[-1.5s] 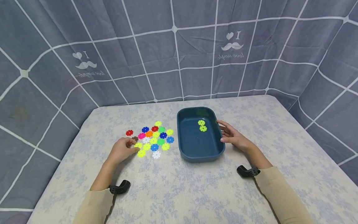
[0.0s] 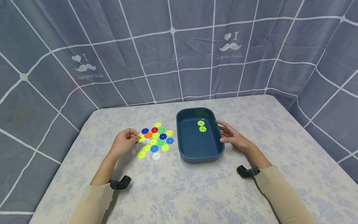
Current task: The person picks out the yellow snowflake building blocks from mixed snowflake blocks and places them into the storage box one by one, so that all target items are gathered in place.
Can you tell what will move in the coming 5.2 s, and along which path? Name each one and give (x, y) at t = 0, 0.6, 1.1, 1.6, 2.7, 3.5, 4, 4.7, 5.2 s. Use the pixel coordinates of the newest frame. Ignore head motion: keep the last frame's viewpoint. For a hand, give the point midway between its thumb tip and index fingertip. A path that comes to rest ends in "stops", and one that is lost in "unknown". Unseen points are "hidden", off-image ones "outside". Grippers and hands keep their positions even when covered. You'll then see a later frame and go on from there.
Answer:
yellow snowflake block: (141, 138) (154, 129) (161, 126) (166, 125) (183, 126) (196, 129) (200, 133) (204, 135) (204, 135)
left hand: (137, 136) (149, 128) (157, 125) (162, 123) (179, 124) (192, 128) (197, 130) (202, 132) (201, 133)

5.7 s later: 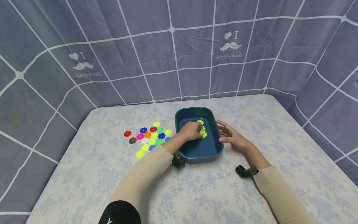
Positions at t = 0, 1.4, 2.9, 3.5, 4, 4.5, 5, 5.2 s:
left hand: (201, 135) (202, 134) (188, 121) (174, 118) (159, 127) (143, 141) (136, 148) (137, 152)

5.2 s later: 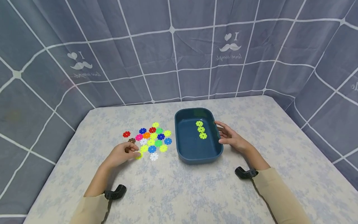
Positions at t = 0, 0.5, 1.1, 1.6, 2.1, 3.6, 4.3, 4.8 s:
yellow snowflake block: (139, 156) (139, 154) (137, 155) (138, 154) (143, 150) (164, 139) (174, 136) (181, 138)
left hand: (136, 153) (137, 155) (135, 153) (134, 151) (139, 147) (161, 136) (171, 134) (179, 135)

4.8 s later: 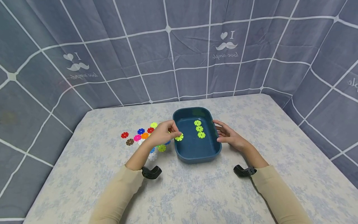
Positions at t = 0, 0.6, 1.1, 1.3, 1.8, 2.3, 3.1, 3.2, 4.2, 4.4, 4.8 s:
yellow snowflake block: (179, 137) (186, 137) (192, 139) (193, 140) (198, 140) (201, 140) stops
left hand: (177, 134) (184, 135) (191, 136) (192, 136) (197, 136) (201, 136) (200, 139) stops

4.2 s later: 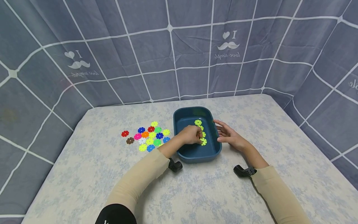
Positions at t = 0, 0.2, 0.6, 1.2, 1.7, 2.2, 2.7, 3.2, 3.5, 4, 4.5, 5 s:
left hand: (200, 141) (200, 141) (201, 141) (201, 137) (200, 131) (194, 127) (186, 125) (175, 127) (168, 129) (161, 133) (151, 137) (144, 140)

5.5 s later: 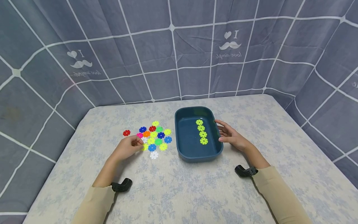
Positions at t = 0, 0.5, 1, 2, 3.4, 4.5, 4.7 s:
yellow snowflake block: (145, 147) (144, 147) (144, 147) (144, 146) (151, 137) (165, 132) (167, 131)
left hand: (141, 146) (141, 148) (141, 148) (139, 145) (148, 134) (162, 128) (164, 128)

